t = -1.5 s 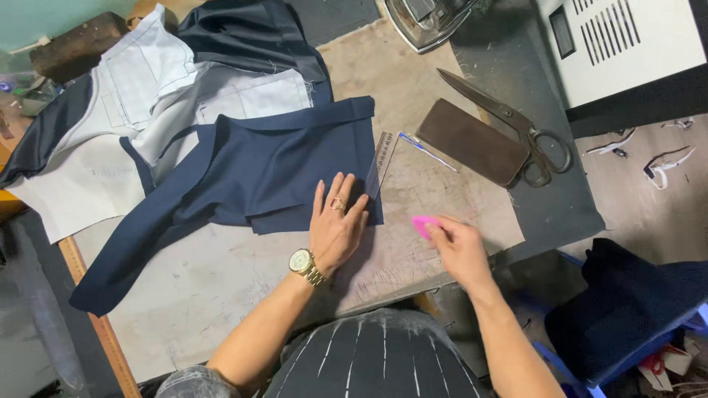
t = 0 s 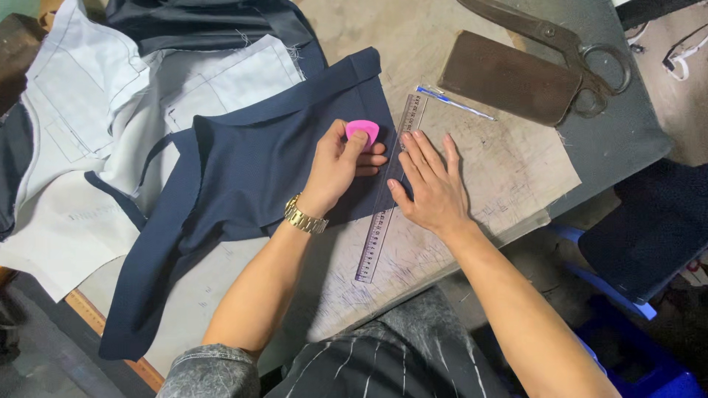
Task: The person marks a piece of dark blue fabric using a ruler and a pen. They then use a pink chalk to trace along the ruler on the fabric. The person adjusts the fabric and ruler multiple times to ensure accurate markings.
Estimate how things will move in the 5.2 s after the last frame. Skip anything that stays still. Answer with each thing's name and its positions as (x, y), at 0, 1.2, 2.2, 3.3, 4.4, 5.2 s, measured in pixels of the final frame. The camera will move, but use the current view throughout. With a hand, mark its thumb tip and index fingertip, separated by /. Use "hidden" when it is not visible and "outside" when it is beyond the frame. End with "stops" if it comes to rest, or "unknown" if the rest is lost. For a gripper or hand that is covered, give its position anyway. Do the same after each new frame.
pink tailor's chalk: (361, 133) (329, 123) (355, 138) (389, 129) (384, 251) outside
clear plastic ruler: (389, 188) (389, 177) (389, 175) (392, 177) (455, 197) (455, 197)
left hand: (364, 131)/(367, 138) (326, 124)/(332, 132) (359, 142)/(353, 128) (390, 137)/(390, 117) (385, 260)/(375, 245) outside
right hand: (387, 179)/(399, 152) (387, 174)/(398, 151) (386, 175)/(398, 152) (391, 176)/(399, 151) (414, 239)/(414, 215) (420, 328)/(405, 318)

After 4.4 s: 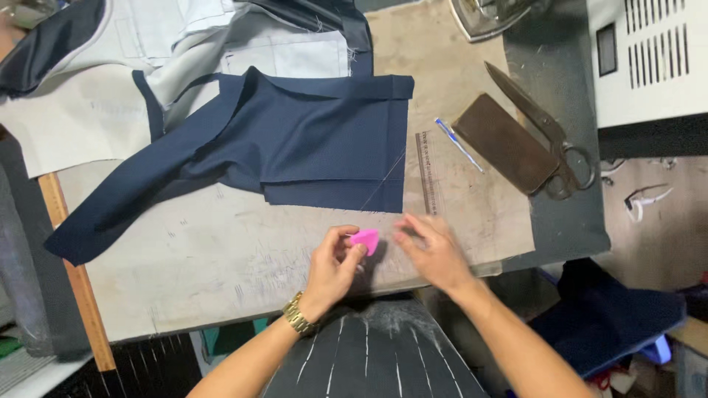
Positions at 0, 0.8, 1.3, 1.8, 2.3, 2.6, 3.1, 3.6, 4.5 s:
pink tailor's chalk: (364, 240) outside outside hidden hidden hidden hidden hidden hidden
dark blue fabric garment with white lining: (271, 138) (271, 138) (271, 138) (271, 138) (276, 132) (257, 155) (259, 195) (262, 196) (276, 179)
left hand: (363, 248)/(358, 232) outside outside (24, 256)/(47, 220) (146, 168)/(122, 143) (140, 224)/(145, 196) (145, 299)/(156, 271) (248, 154)/(240, 145) (264, 315)/(260, 310)
right hand: (394, 239)/(400, 220) (393, 273)/(388, 254) (351, 369)/(349, 343) (402, 196)/(403, 177) (386, 107)/(392, 75) (389, 173)/(371, 159) (391, 263)/(386, 246) (341, 188)/(352, 177) (364, 198)/(375, 170)

